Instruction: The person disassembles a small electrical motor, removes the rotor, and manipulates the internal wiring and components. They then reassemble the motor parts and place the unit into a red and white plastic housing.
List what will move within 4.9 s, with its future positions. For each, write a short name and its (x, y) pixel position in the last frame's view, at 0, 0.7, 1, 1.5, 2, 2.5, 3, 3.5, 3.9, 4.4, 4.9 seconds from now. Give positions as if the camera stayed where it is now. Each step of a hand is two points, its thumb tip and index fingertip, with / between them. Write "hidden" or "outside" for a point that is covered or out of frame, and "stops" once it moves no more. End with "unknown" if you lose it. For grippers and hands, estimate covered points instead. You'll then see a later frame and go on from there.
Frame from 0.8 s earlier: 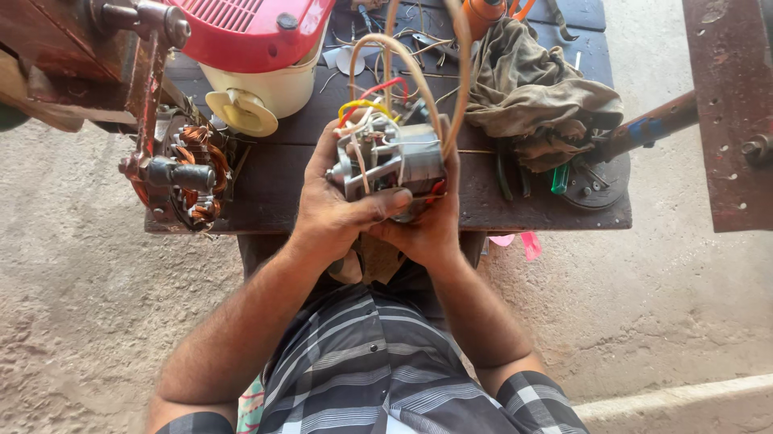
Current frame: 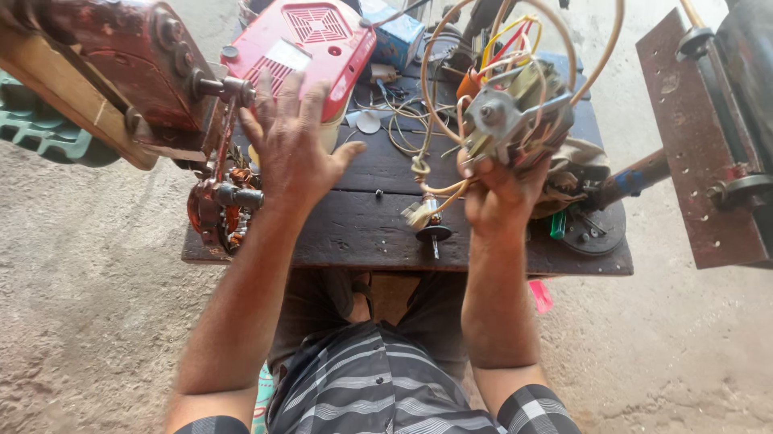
electric motor with attached wires and beige cord: (517, 118) (481, 107) (472, 119) (420, 96) (331, 42) (310, 66) (311, 78) (319, 99) (319, 99) (351, 145) (340, 169)
red vented plastic base cover: (304, 54) (301, 56) (300, 62) (281, 3) outside outside outside (287, 11) (286, 14) (375, 85) (380, 98)
cream plastic mixer housing: (324, 133) (324, 133) (324, 133) (324, 133) (324, 133) (324, 133) (324, 133) (324, 133) (325, 105) (374, 128) (380, 156)
left hand: (372, 154)/(331, 81) (336, 139)/(316, 87) (308, 132)/(314, 88) (291, 61)/(265, 10) (294, 49)/(259, 8) (293, 47)/(251, 8) (305, 69)/(272, 23) (309, 74)/(271, 26) (303, 67)/(272, 25) (327, 107)/(315, 67) (321, 123)/(310, 90)
right hand: (474, 165)/(531, 99) (440, 157)/(486, 80) (435, 165)/(481, 84) (422, 147)/(425, 55) (353, 87)/(329, 20) (298, 93)/(285, 29) (308, 107)/(285, 42) (349, 125)/(356, 55) (339, 127)/(345, 94) (334, 195)/(338, 184) (326, 229)/(323, 200)

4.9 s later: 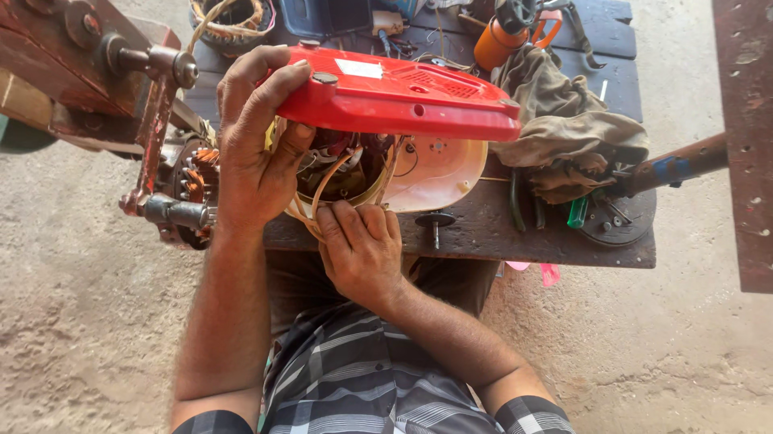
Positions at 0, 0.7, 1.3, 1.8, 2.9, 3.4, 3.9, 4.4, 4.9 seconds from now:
electric motor with attached wires and beige cord: (342, 166) (326, 190) (353, 133) (345, 133) (357, 131) (357, 131) hidden hidden hidden
red vented plastic base cover: (393, 94) (376, 116) (409, 65) (403, 62) (399, 75) (380, 89) (362, 148) stops
cream plastic mixer housing: (389, 175) (380, 195) (388, 140) (388, 140) (392, 150) (335, 202) stops
left hand: (317, 119)/(304, 75) (284, 163)/(274, 106) (343, 75)/(329, 31) (338, 67)/(321, 28) (344, 96)/(331, 52) (343, 153)/(331, 107) (291, 182)/(257, 115) (298, 262)/(271, 238) (239, 329)/(226, 320)
right hand: (324, 234)/(321, 204) (316, 255)/(309, 222) (375, 227)/(362, 177) (459, 199)/(468, 169) (456, 170)/(452, 135) (506, 124)/(500, 100) (486, 154)/(500, 128) (419, 250)/(454, 213) (435, 241)/(447, 216)

